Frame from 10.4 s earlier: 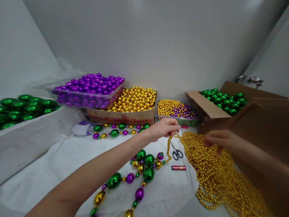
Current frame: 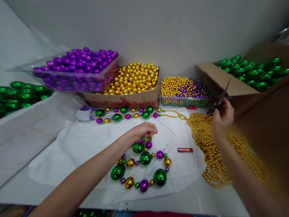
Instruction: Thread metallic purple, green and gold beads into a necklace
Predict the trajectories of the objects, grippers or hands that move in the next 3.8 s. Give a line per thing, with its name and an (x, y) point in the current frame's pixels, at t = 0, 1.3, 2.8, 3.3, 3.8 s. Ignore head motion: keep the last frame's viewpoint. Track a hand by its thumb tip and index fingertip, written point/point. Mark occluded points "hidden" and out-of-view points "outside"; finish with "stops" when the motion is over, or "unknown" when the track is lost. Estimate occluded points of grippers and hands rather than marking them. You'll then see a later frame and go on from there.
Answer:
black-handled scissors: hidden (225, 117) (189, 123) (182, 131) (180, 132)
left hand: (158, 133)/(156, 134) (158, 131)/(156, 132) (154, 125)/(151, 127) (146, 126)/(143, 128) (148, 133)/(146, 135)

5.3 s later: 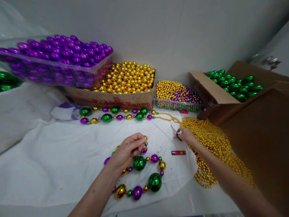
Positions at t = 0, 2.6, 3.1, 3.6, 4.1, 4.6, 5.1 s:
purple, green and gold bead necklace: (140, 165) hidden hidden (149, 180) (152, 174) stops

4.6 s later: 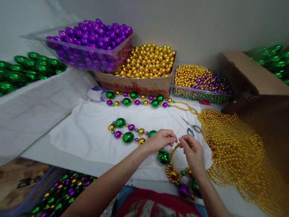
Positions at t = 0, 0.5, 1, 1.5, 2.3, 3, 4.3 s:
purple, green and gold bead necklace: (163, 157) (164, 158) (163, 158) (163, 160) (163, 161) (163, 161) (161, 165)
left hand: (177, 140)/(176, 142) (176, 142)/(177, 144) (173, 140)/(171, 142) (171, 144)/(172, 147) (171, 144)/(173, 148) (173, 146)/(172, 148) (172, 148)/(169, 151)
right hand: (181, 140)/(180, 144) (177, 141)/(178, 147) (188, 140)/(188, 144) (175, 142)/(174, 145) (173, 148)/(173, 149) (174, 145)/(175, 151) (173, 150)/(174, 152)

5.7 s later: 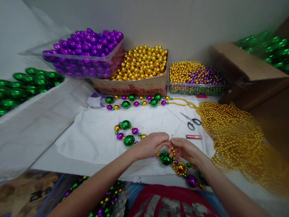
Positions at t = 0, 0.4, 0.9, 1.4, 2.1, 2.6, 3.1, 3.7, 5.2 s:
purple, green and gold bead necklace: (165, 158) (166, 158) (165, 158) (168, 157) (164, 161) (165, 146) (173, 150) (169, 159) (161, 160)
left hand: (169, 144)/(166, 149) (166, 143)/(167, 147) (164, 146)/(166, 151) (163, 140)/(161, 147) (167, 141)/(166, 147) (192, 135)/(190, 142) unknown
right hand: (172, 140)/(169, 147) (179, 138)/(179, 141) (186, 143)/(186, 146) (196, 143)/(199, 147) (193, 142)/(199, 149) unknown

